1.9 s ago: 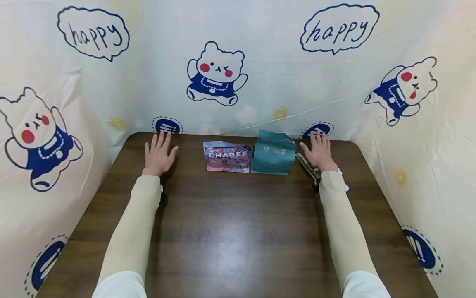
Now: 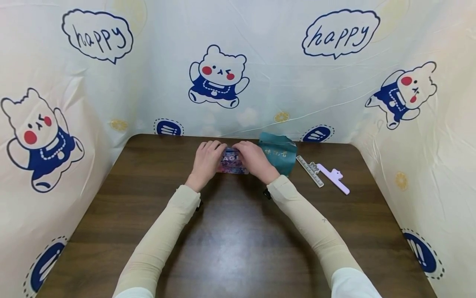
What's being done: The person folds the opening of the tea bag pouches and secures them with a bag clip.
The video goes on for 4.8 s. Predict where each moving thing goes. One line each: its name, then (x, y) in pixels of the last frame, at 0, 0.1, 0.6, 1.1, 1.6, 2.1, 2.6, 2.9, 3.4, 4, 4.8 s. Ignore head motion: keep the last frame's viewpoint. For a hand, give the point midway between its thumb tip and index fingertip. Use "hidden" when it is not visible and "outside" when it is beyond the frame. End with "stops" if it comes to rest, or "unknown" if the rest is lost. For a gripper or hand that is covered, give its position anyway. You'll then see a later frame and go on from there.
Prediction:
pink and purple CHAGEE tea pouch: (229, 161) (229, 161) (229, 164) (232, 177) (234, 181) stops
left hand: (218, 149) (218, 148) (217, 148) (221, 161) (223, 167) (238, 171) (238, 170) (238, 171) (236, 175) (234, 175) (226, 171)
right hand: (227, 151) (227, 150) (225, 151) (230, 164) (239, 172) (243, 172) (243, 173) (243, 172) (243, 173) (244, 174) (245, 178)

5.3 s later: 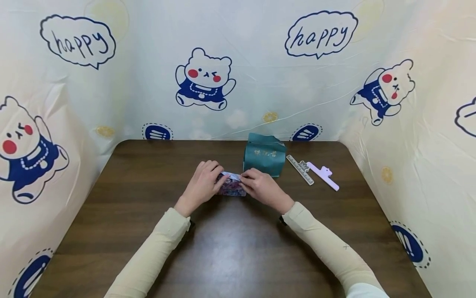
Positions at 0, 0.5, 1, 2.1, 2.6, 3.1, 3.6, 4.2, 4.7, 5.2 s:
right hand: (233, 184) (226, 177) stops

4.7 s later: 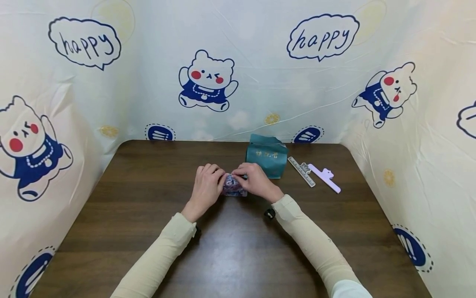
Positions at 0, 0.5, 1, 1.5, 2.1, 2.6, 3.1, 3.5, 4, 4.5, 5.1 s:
right hand: (225, 177) (225, 176) (225, 177) (226, 177) (229, 179) (229, 179) (229, 179) (230, 178) (234, 180) (235, 180) (224, 178)

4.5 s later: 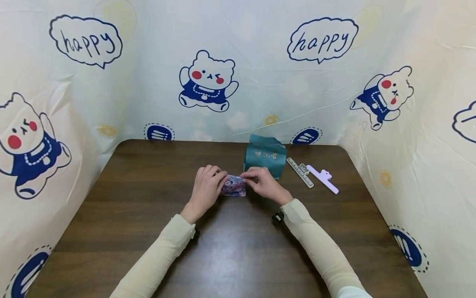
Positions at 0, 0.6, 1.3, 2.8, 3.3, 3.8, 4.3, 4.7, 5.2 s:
right hand: (234, 180) (224, 178) (224, 177) (226, 178) (227, 179) (227, 180) (229, 180) stops

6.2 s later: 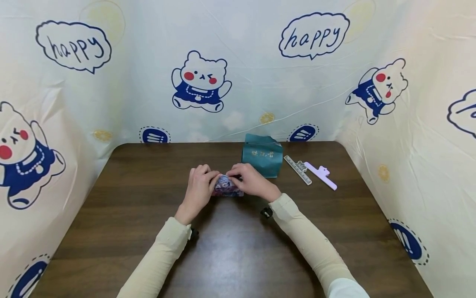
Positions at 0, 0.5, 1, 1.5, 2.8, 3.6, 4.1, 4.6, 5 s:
right hand: (219, 179) (220, 179) (223, 179) (224, 180) (220, 179) (223, 179) (227, 179) stops

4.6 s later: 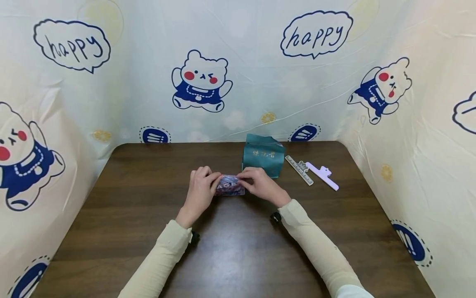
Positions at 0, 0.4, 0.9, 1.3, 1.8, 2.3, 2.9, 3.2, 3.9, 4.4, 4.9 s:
right hand: (230, 181) (231, 180) (233, 181) (233, 180) (233, 180) (233, 180) (249, 182) (270, 182) (318, 164) (316, 172) (318, 168)

